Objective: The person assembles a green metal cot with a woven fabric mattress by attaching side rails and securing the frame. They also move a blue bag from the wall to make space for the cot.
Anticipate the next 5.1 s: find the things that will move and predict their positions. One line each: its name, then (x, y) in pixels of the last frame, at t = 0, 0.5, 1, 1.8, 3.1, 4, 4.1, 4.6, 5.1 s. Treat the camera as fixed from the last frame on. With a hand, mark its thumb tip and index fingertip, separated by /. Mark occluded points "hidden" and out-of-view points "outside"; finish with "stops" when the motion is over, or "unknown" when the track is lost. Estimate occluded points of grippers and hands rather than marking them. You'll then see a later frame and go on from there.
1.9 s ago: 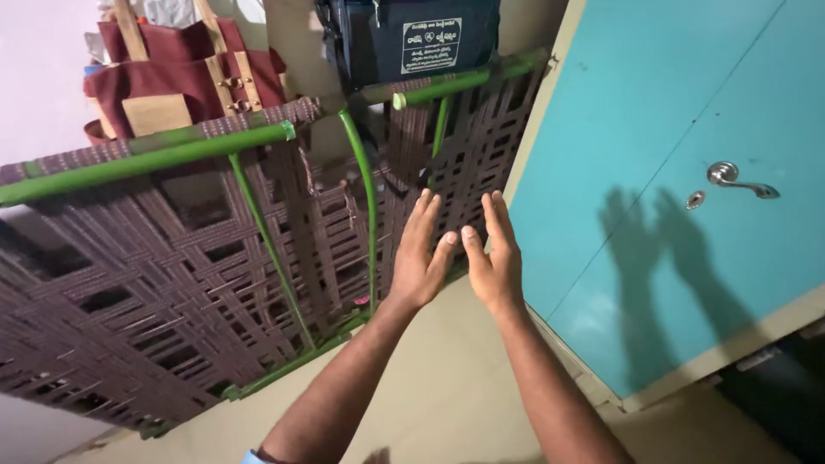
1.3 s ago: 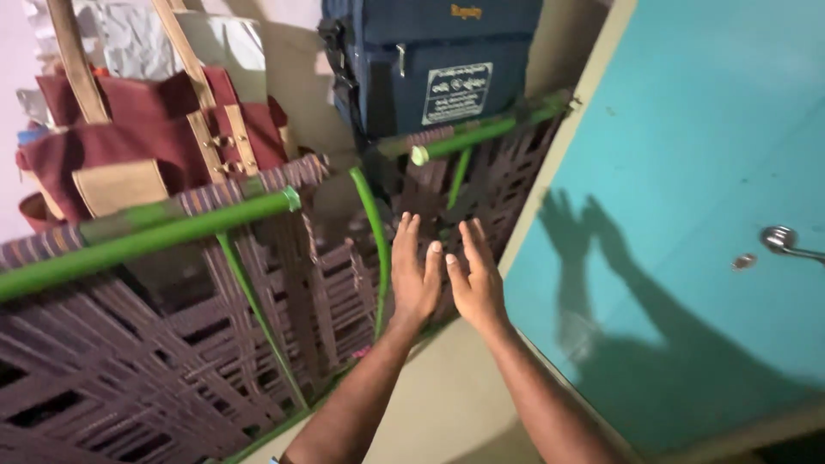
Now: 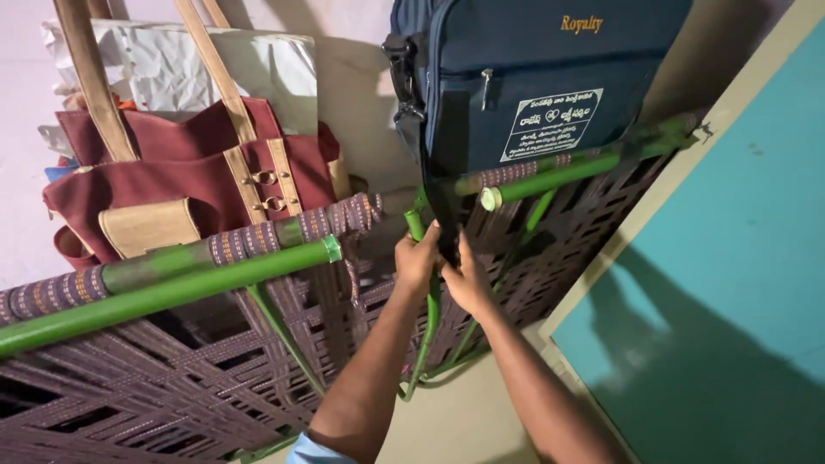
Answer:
green metal folding cot with purple woven webbing: (342, 335) (342, 334) (337, 329) (344, 329) (354, 323) (355, 328) (350, 328) (362, 330) (362, 310)
navy blue Royalty shoulder bag: (535, 84) (522, 83) (479, 70) (479, 70) (479, 70) (479, 70) (479, 70) (479, 70) (500, 31)
left hand: (435, 222)/(434, 235) (426, 220)/(427, 243) (425, 218)/(424, 241) (429, 222)/(430, 246) (425, 231)/(422, 256) (422, 238)/(422, 249) (414, 242)/(413, 256) (415, 299)/(394, 308) (525, 292)/(517, 240)
right hand: (441, 262)/(461, 224) (453, 258)/(467, 243) (420, 296)/(435, 271) (461, 263)/(460, 260) (430, 289)/(418, 296) (499, 256)/(517, 256) (510, 248)/(532, 252) (507, 243)/(510, 250) (623, 206)/(606, 206)

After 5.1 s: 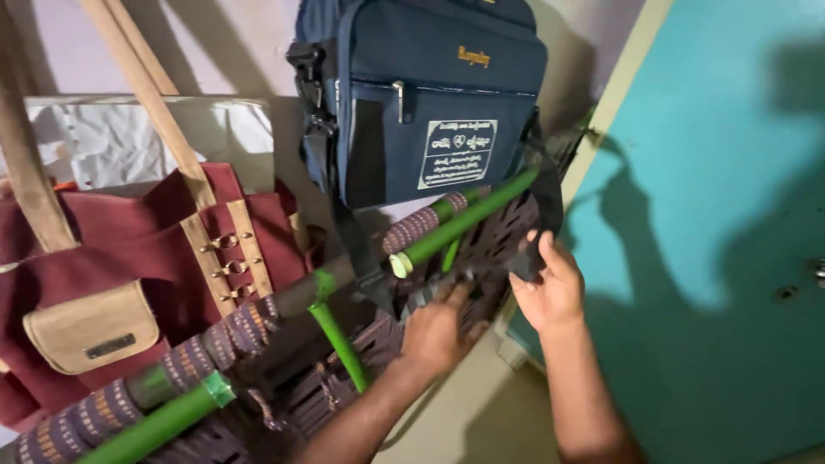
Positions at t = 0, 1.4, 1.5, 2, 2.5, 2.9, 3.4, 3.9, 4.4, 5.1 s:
green metal folding cot with purple woven webbing: (322, 380) (363, 340) (370, 340) (384, 338) (344, 381) (348, 391) (358, 400) (338, 417) (273, 447) outside
navy blue Royalty shoulder bag: (423, 101) (420, 75) (419, 75) (420, 84) (403, 116) stops
left hand: (484, 329)/(467, 280) (431, 171)/(440, 130) (432, 170)/(442, 131) (439, 188)/(456, 136) (351, 347)/(350, 349) (367, 383)/(377, 385) (368, 391)/(363, 404) (325, 443)/(325, 434) outside outside
right hand: (553, 235)/(539, 237) (471, 241)/(454, 232) (478, 239)/(454, 245) (473, 257)/(450, 258) (488, 267)/(464, 258) (474, 275)/(463, 269) (443, 286)/(449, 273) (435, 312)/(442, 300) (396, 332)/(399, 325) (418, 370)/(420, 351)

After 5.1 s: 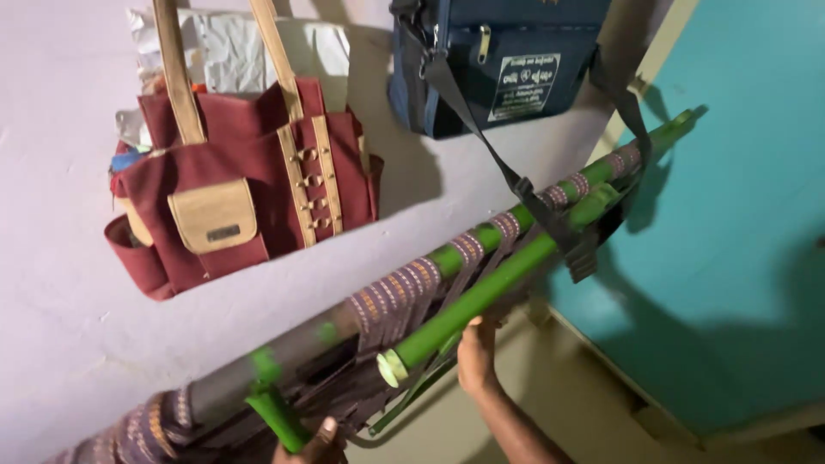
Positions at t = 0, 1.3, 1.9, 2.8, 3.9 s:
green metal folding cot with purple woven webbing: (361, 387) (428, 366) (427, 341) (381, 333) (400, 339)
navy blue Royalty shoulder bag: (500, 58) (500, 58) (578, 47) (550, 29) (553, 31)
left hand: (331, 423)/(331, 434) (498, 267)/(477, 198) (514, 237)/(470, 195) (517, 204)/(484, 175) (508, 194)/(483, 179)
right hand: (478, 317)/(477, 302) (517, 260)/(571, 241) (620, 177)/(643, 161) outside outside

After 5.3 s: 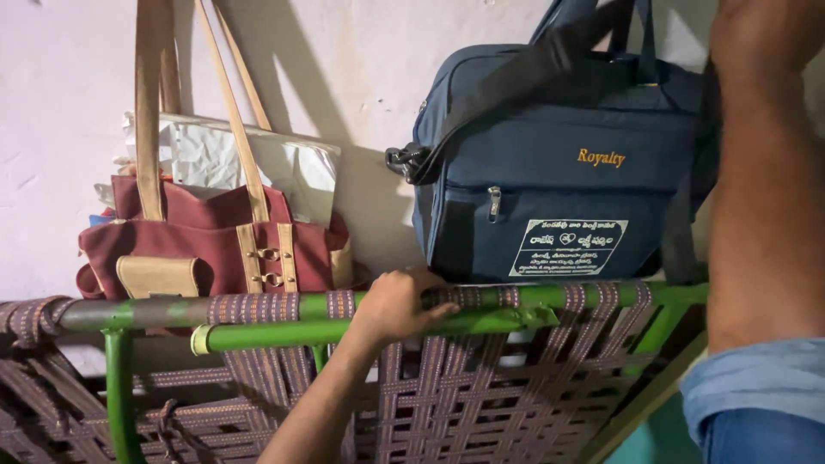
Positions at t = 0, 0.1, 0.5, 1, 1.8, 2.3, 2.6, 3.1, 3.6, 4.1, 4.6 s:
green metal folding cot with purple woven webbing: (322, 387) (321, 385) (330, 375) (343, 373) (344, 376) (337, 386) (271, 414) outside (161, 456) outside outside
navy blue Royalty shoulder bag: (567, 168) (567, 168) (574, 177) (555, 165) (566, 165) (542, 165) stops
left hand: (454, 308)/(443, 287) (454, 308)/(443, 289) (457, 311)/(446, 291) (458, 305)/(448, 287) (459, 304)/(447, 285) (457, 299)/(443, 284) (456, 284)/(441, 280) (270, 307)/(260, 303) (193, 317)/(187, 296) (236, 328)/(205, 340) (234, 332)/(196, 338)
right hand: (746, 1)/(740, 6) (719, 18)/(723, 18) (715, 23)/(709, 28) (661, 5)/(663, 8) (684, 49)/(680, 77) (707, 59)/(708, 56) (437, 294)/(446, 256) (381, 340)/(400, 300) (198, 368)/(205, 323) (219, 384)/(233, 364) outside

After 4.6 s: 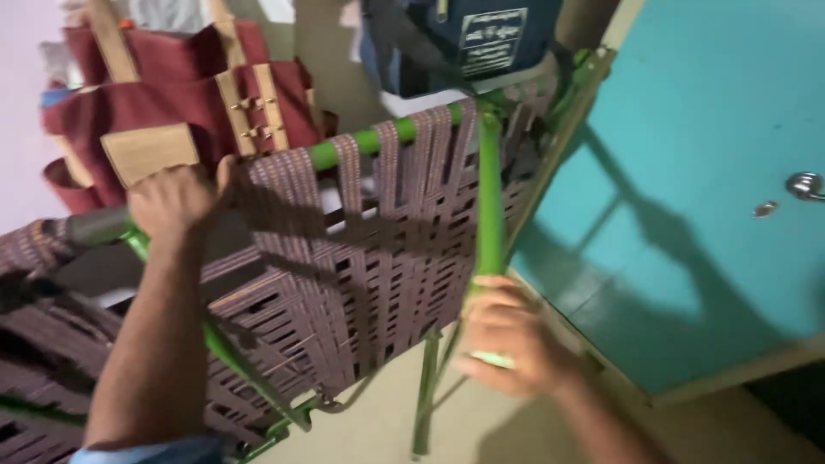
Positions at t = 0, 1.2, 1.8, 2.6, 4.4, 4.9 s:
green metal folding cot with purple woven webbing: (303, 284) (461, 213) (497, 203) (491, 139) stops
navy blue Royalty shoulder bag: (462, 41) (462, 41) (462, 41) outside outside outside
left hand: (233, 163)/(190, 188) (539, 147)/(502, 131) (544, 163)/(505, 131) (503, 59)/(478, 45) outside outside
right hand: (457, 361)/(473, 349) (688, 259)/(723, 264) (674, 235)/(682, 242) (604, 142)/(604, 138) unknown

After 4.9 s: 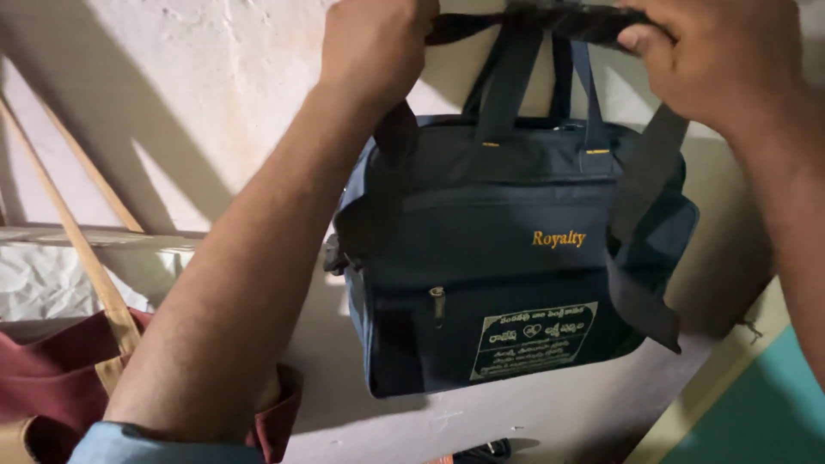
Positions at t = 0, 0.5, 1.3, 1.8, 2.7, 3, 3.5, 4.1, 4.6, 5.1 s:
navy blue Royalty shoulder bag: (516, 255) (517, 264) (509, 259) (503, 254) (487, 244) (477, 214) stops
left hand: (413, 24)/(429, 16) (486, 52)/(481, 6) (555, 50)/outside (554, 63)/(518, 47) (580, 125)/(573, 111) (544, 230)/(537, 216) (483, 315)/(522, 257) outside outside outside
right hand: (640, 35)/(639, 23) (630, 32)/(645, 37) (617, 53)/(595, 67) (603, 82)/(594, 61) (697, 132)/(692, 117) (761, 108)/(749, 104) (580, 245)/(573, 200) outside outside outside

